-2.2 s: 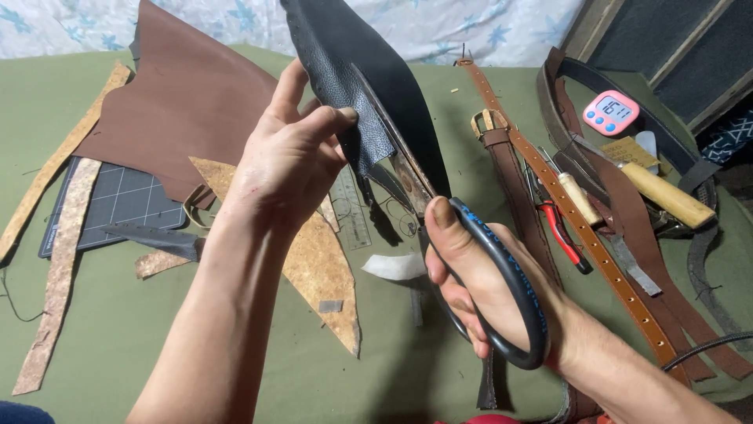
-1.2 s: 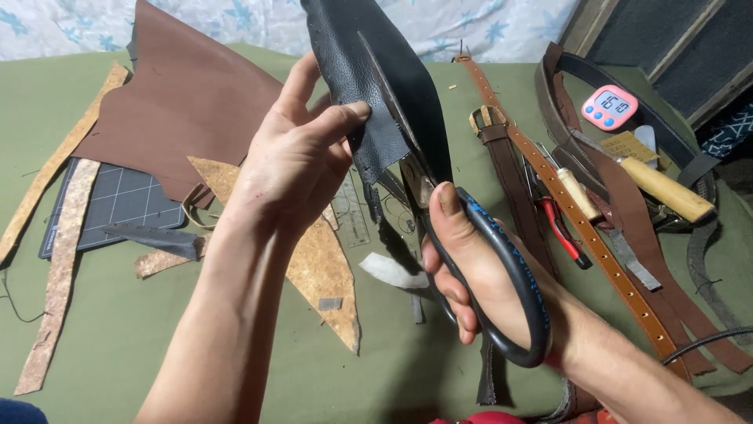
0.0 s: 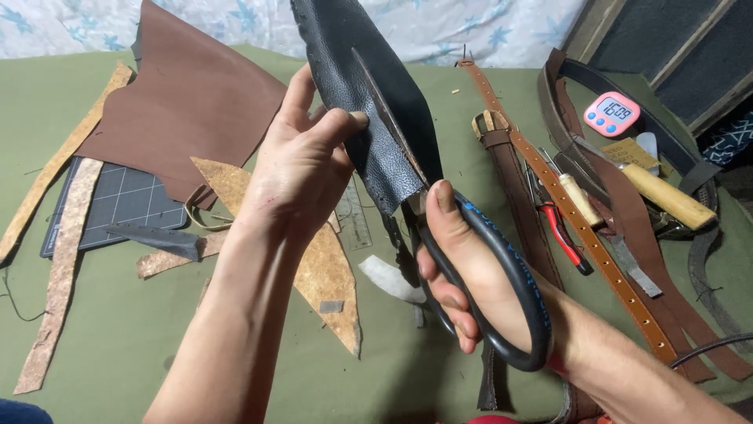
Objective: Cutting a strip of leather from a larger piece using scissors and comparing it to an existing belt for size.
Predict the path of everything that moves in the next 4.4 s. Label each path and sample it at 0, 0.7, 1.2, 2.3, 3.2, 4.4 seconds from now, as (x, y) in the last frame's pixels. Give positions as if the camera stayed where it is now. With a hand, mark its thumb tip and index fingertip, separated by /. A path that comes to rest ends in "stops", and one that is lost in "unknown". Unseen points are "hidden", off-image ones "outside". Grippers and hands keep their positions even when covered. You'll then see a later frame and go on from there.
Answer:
large black-handled scissors: (433, 212) (430, 219) (431, 206) (425, 199) (429, 207) (443, 211)
large black leather piece: (388, 85) (391, 89) (403, 93) (409, 100) (410, 107) (394, 105)
short black leather strip: hidden hidden hidden (370, 152) (363, 166) (328, 162)
left hand: (362, 121)/(347, 54) (352, 100)/(344, 64) (367, 112)/(361, 68) (362, 107)/(352, 73) (356, 94)/(340, 98) (340, 99)/(345, 64)
right hand: (444, 183)/(427, 275) (432, 203)/(429, 285) (431, 185)/(425, 271) (429, 176)/(418, 260) (423, 188)/(431, 274) (460, 181)/(440, 262)

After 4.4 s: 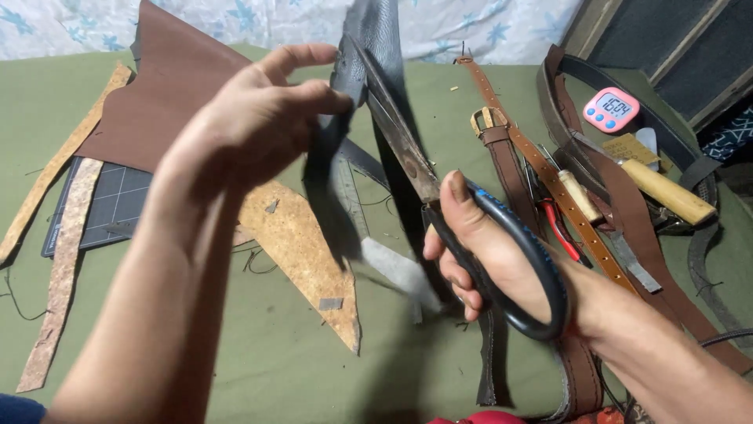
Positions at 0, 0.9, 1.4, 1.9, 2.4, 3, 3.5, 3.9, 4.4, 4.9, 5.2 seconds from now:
large black-handled scissors: (438, 206) (432, 214) (435, 210) (438, 195) (516, 207) (507, 222) (489, 223) (472, 235) stops
large black leather piece: (388, 100) (402, 120) (421, 118) (392, 202) (400, 197) (396, 188) (212, 150) (182, 206) (197, 215) stops
short black leather strip: (324, 159) (300, 167) (320, 168) (301, 188) (316, 275) (256, 248) (194, 220) (134, 193) (226, 71) (408, 84) (358, 71)
stitched black leather belt: (367, 165) (367, 165) (367, 165) (367, 165) (431, 229) (427, 220) (252, 190) (218, 220) (340, 262) stops
left hand: (335, 95)/(340, 60) (348, 128)/(358, 71) (368, 129)/(362, 64) (345, 138)/(341, 97) (411, 231)/(376, 212) (415, 220)/(371, 196) (226, 141)/(218, 161) (161, 123)/(159, 155) outside/(271, 4) (383, 2)/(400, 24) (328, 48)/(328, 11)
right hand: (454, 176)/(435, 258) (438, 186)/(443, 271) (447, 178)/(433, 261) (445, 180)/(445, 263) (538, 175)/(497, 260) (522, 199)/(485, 278) (503, 200)/(473, 275) (461, 229)/(470, 284) (450, 202)/(443, 196) (415, 118)/(398, 139) (441, 140)/(417, 138)

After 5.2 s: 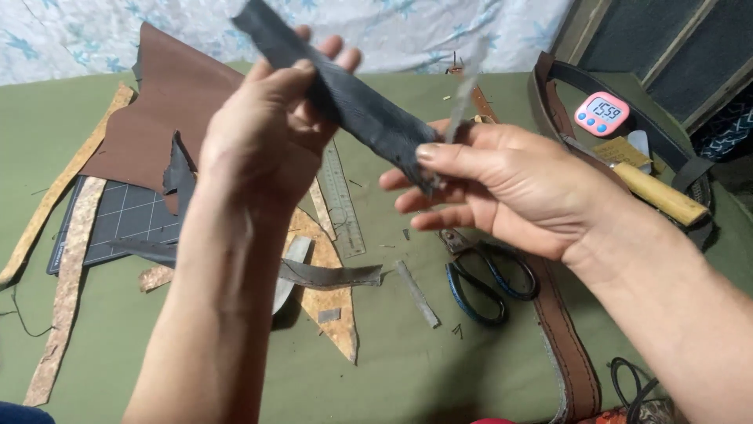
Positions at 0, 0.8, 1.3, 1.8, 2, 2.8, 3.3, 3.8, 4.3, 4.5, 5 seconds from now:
large black-handled scissors: (460, 249) (460, 249) (460, 249) (460, 249) (460, 249) (455, 248) (464, 239) (451, 248) (425, 229) (426, 230) (431, 229)
short black leather strip: (339, 94) (335, 117) (312, 105) (373, 94) (359, 97) (266, 107) (283, 104) (254, 77) (293, 95) (300, 97) (305, 94)
left hand: (310, 74)/(310, 38) (300, 113)/(300, 82) (319, 119)/(290, 132) (342, 88)/(366, 88) (372, 143)/(378, 128) (306, 129)/(276, 140) (315, 128)/(280, 141) (294, 113)/(240, 91) (323, 124)/(272, 95) (333, 129)/(280, 98) (336, 128)/(282, 95)
right hand: (421, 159)/(399, 156) (431, 137)/(436, 119) (451, 140)/(475, 118) (396, 150)/(386, 144) (386, 166)/(379, 155) (469, 290)/(498, 266) (460, 271)/(479, 274) (474, 258)/(440, 324) (438, 224)/(421, 286) (435, 222)/(428, 285) (433, 226)/(448, 295)

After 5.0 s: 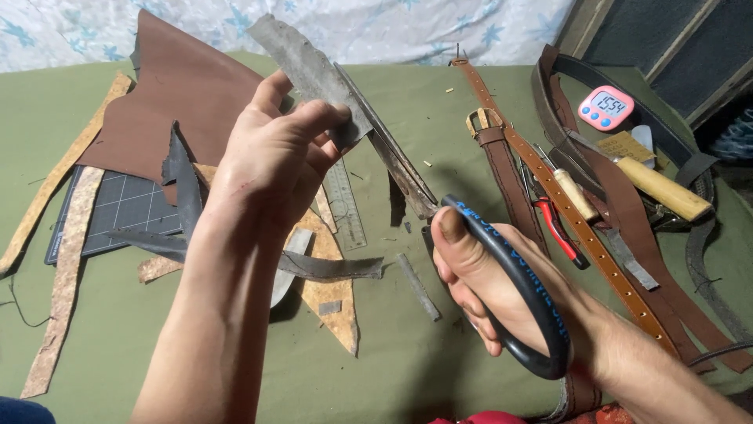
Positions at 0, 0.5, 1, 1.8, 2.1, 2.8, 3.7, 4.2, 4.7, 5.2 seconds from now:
large black-handled scissors: (438, 217) (436, 221) (435, 217) (434, 226) (430, 222) (430, 210) (467, 219) stops
short black leather strip: (312, 78) (322, 92) (342, 114) (339, 126) (340, 125) (362, 139) (305, 105) (401, 146) (438, 154) (346, 177)
left hand: (344, 112)/(287, 80) (326, 107)/(289, 83) (356, 132)/(312, 108) (346, 128)/(319, 128) (347, 124)/(318, 106) (370, 138)/(364, 116) (320, 116)/(287, 135) (400, 152)/(405, 150) (394, 155)/(394, 148) (345, 155)/(348, 157)
right hand: (443, 211)/(456, 282) (433, 227)/(473, 291) (440, 218)/(445, 283) (446, 225)/(442, 289) (439, 221)/(450, 292) (432, 202)/(447, 275) (469, 239)/(493, 240) (402, 177)/(399, 191) (438, 165)/(412, 159) (392, 243)/(385, 278)

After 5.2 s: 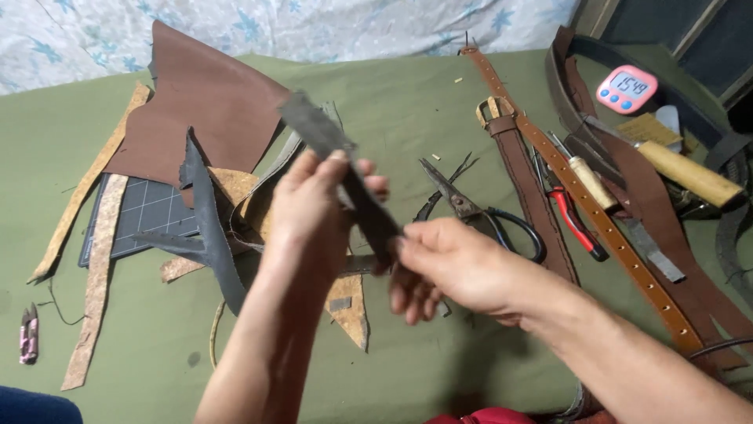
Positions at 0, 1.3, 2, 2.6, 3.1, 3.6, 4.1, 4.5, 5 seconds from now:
short black leather strip: (344, 177) (258, 107) (384, 121) (373, 20) (380, 26) (373, 28) (370, 33) (381, 38) (400, 45)
stitched black leather belt: (245, 218) (259, 221) (442, 234) (467, 239) (453, 236) (454, 245) (456, 250) stops
left hand: (342, 155)/(346, 157) (265, 125)/(267, 121) (399, 124)/(413, 133) (360, 15)/(355, 16) outside (378, 64)/(375, 50) (376, 75)/(371, 64) (385, 77)/(385, 66) (374, 48)/(386, 85)
right hand: (392, 241)/(386, 276) (455, 200)/(448, 210) (461, 39)/(447, 36) (420, 94)/(391, 76) (420, 104)/(400, 86) (408, 116)/(388, 104) (416, 101)/(402, 119) (417, 114)/(418, 124) (416, 116)/(411, 122)

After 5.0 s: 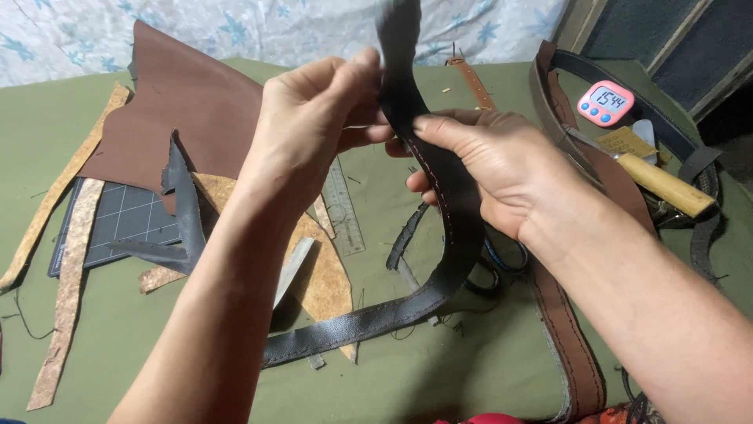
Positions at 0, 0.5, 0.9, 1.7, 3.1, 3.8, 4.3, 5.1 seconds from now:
short black leather strip: (398, 53) (428, 149) (423, 158) (417, 149) (405, 151) (404, 154) (403, 151) (405, 147)
left hand: (373, 55)/(383, 92) (394, 112)/(395, 123) (390, 118)/(391, 125) (378, 119)/(382, 125) (377, 124)/(375, 124) (372, 109)/(378, 122) (372, 125)/(377, 124) (388, 99)/(401, 131)
right hand: (412, 123)/(406, 129) (418, 149)/(396, 138) (435, 103)/(392, 147) (407, 141)/(412, 145) (398, 159)/(411, 162) (405, 156)/(387, 168) (401, 163)/(400, 174) (399, 155)/(402, 165)

